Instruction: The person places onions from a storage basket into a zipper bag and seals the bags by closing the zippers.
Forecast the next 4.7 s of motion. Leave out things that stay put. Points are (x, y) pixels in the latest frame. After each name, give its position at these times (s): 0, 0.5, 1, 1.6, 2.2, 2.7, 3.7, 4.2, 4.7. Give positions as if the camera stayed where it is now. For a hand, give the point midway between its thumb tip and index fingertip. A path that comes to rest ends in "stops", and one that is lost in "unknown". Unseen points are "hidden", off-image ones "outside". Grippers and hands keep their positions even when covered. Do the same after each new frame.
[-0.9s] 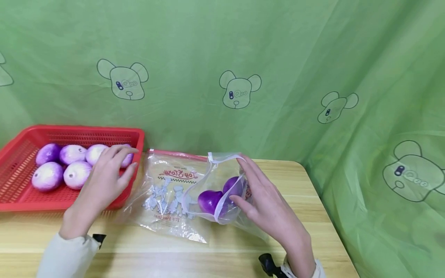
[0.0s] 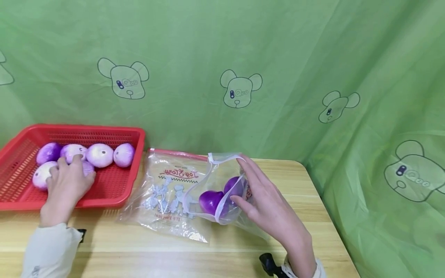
clear bag with white zipper: (229, 193) hidden hidden hidden (227, 194) (226, 194) (221, 196) (218, 197) (213, 192)
purple and white onion: (81, 173) (93, 174) (104, 167) (111, 161) (120, 158) (128, 161) (177, 183) (200, 195) (201, 191)
purple onion: (234, 188) (234, 188) (234, 188) (234, 188) (234, 188) (234, 188) (234, 188) (225, 192) (221, 181)
purple onion: (213, 202) (213, 202) (213, 202) (213, 202) (213, 202) (213, 202) (213, 202) (208, 216) hidden
left hand: (100, 165) (114, 172) (125, 164) (129, 159) (139, 156) (147, 160) (193, 184) (211, 197) (215, 197)

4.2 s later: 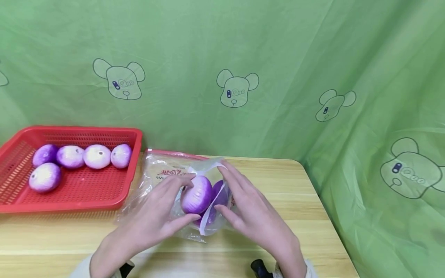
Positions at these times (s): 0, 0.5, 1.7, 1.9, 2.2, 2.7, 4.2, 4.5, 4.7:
clear bag with white zipper: (215, 197) (209, 192) (204, 182) (209, 188) (218, 190) (217, 185) (237, 203) (238, 198) (232, 193)
purple and white onion: (197, 195) (198, 191) (214, 185) (219, 187) (234, 190) (233, 189) (255, 190) (255, 190) (250, 188)
purple onion: (222, 192) (217, 181) (216, 169) (217, 173) (226, 176) (223, 176) hidden hidden hidden
purple onion: (204, 215) hidden (187, 190) (197, 197) (210, 198) (208, 194) (226, 216) (226, 216) (227, 208)
left hand: (208, 197) (212, 197) (183, 179) (197, 183) (205, 187) (193, 177) (100, 159) (71, 166) unknown
right hand: (229, 185) (227, 182) (229, 179) (224, 205) (238, 194) (256, 175) (237, 207) (245, 199) (251, 196)

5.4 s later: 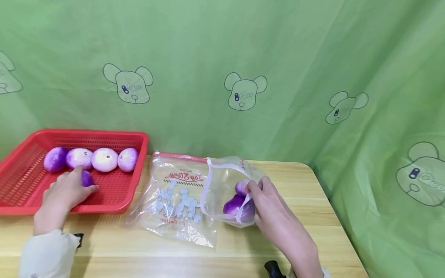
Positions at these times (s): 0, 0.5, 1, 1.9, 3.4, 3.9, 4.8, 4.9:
clear bag with white zipper: (237, 193) (236, 189) (236, 191) (235, 193) (222, 197) (212, 201) stops
purple and white onion: (245, 189) (246, 187) (246, 188) (245, 190) (232, 194) (221, 198) stops
purple and white onion: (81, 181) (85, 171) (92, 168) (108, 162) (189, 198) (197, 204) (206, 183) (206, 184)
purple onion: (238, 208) (237, 206) (237, 207) (237, 209) (224, 215) (215, 222) stops
left hand: (105, 178) (106, 167) (112, 166) (127, 158) (203, 196) (211, 202) stops
right hand: (261, 198) (260, 195) (261, 197) (261, 198) (250, 200) (241, 203) (239, 203) (237, 205)

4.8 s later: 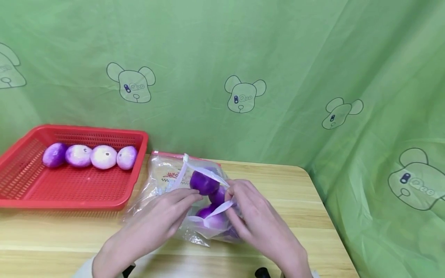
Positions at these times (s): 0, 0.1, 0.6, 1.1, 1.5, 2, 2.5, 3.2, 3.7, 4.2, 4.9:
clear bag with white zipper: (210, 199) (209, 199) (208, 203) (208, 204) (214, 200) (215, 199) (216, 198) (217, 199) (219, 200) stops
purple and white onion: (220, 196) (219, 197) (215, 203) (218, 203) (229, 200) stops
purple and white onion: (204, 181) (204, 182) (206, 186) (209, 187) (221, 184) stops
purple and white onion: (127, 158) (127, 158) (127, 158) (127, 158) (127, 158) (127, 158) (127, 158) (130, 161) (127, 166) (123, 163) (150, 164)
purple onion: (211, 219) (210, 219) (211, 223) (215, 222) (227, 219) stops
left hand: (208, 202) (208, 201) (208, 203) (190, 186) (174, 173) (151, 159) (140, 153) (146, 161) (143, 166) (137, 160) (164, 162)
right hand: (236, 202) (234, 203) (235, 204) (239, 202) (244, 200) (244, 198) (245, 197) (245, 199) (246, 199) stops

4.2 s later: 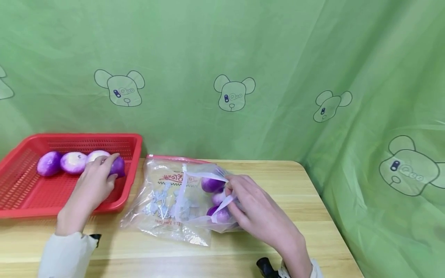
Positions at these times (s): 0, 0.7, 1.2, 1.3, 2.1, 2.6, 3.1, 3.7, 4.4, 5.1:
clear bag with white zipper: (211, 198) (213, 197) (213, 197) (213, 197) (212, 199) (214, 199) (224, 207) (252, 197) (252, 189) (251, 187)
purple and white onion: (222, 198) (222, 198) (222, 198) (222, 198) (222, 198) (222, 198) (233, 198) (243, 194) (246, 206) hidden
purple and white onion: (213, 183) (213, 183) (213, 183) (213, 183) (213, 183) (213, 183) (216, 191) (230, 182) (227, 191) hidden
purple and white onion: (115, 167) (140, 166) (178, 188) (181, 190) (200, 201) (201, 208) (212, 218) (257, 211) (274, 198) (267, 202)
purple onion: (220, 217) (220, 217) (220, 217) (220, 217) (220, 217) (220, 217) (240, 219) (271, 197) hidden hidden
left hand: (130, 164) (155, 164) (190, 188) (194, 191) (215, 202) (200, 188) (201, 188) (227, 179) (224, 164) (222, 172)
right hand: (237, 196) (239, 193) (240, 191) (239, 191) (239, 194) (239, 193) (254, 200) (281, 218) (314, 168) (217, 171)

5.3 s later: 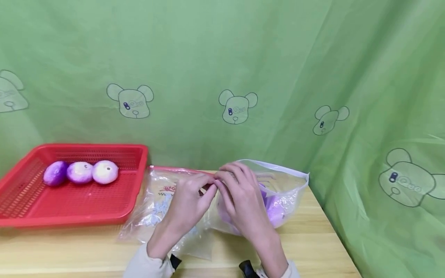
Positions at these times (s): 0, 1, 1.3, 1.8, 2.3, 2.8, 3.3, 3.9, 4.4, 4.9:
clear bag with white zipper: (259, 196) (254, 199) (253, 199) (246, 200) (241, 201) (235, 198) (247, 201) (271, 203) stops
purple and white onion: hidden (241, 224) (241, 220) (241, 218) (238, 216) (230, 214) (236, 219) (262, 210) (249, 207) (249, 207)
purple and white onion: hidden (227, 205) (226, 204) (225, 202) (220, 201) (213, 196) (220, 198) (247, 193) (248, 189) (248, 189)
purple and white onion: (274, 211) hidden hidden hidden (261, 206) (255, 206) (265, 216) (291, 202) (285, 196) (285, 196)
purple onion: hidden hidden (244, 195) (246, 192) (243, 191) (238, 190) (248, 194) (275, 196) (267, 198) (267, 198)
left hand: (229, 181) (227, 180) (226, 180) (222, 178) (216, 176) (208, 172) (211, 170) (208, 208) (206, 224) (207, 225)
right hand: (225, 179) (242, 174) (248, 173) (260, 169) (273, 167) (291, 166) (316, 176) (317, 157) unknown

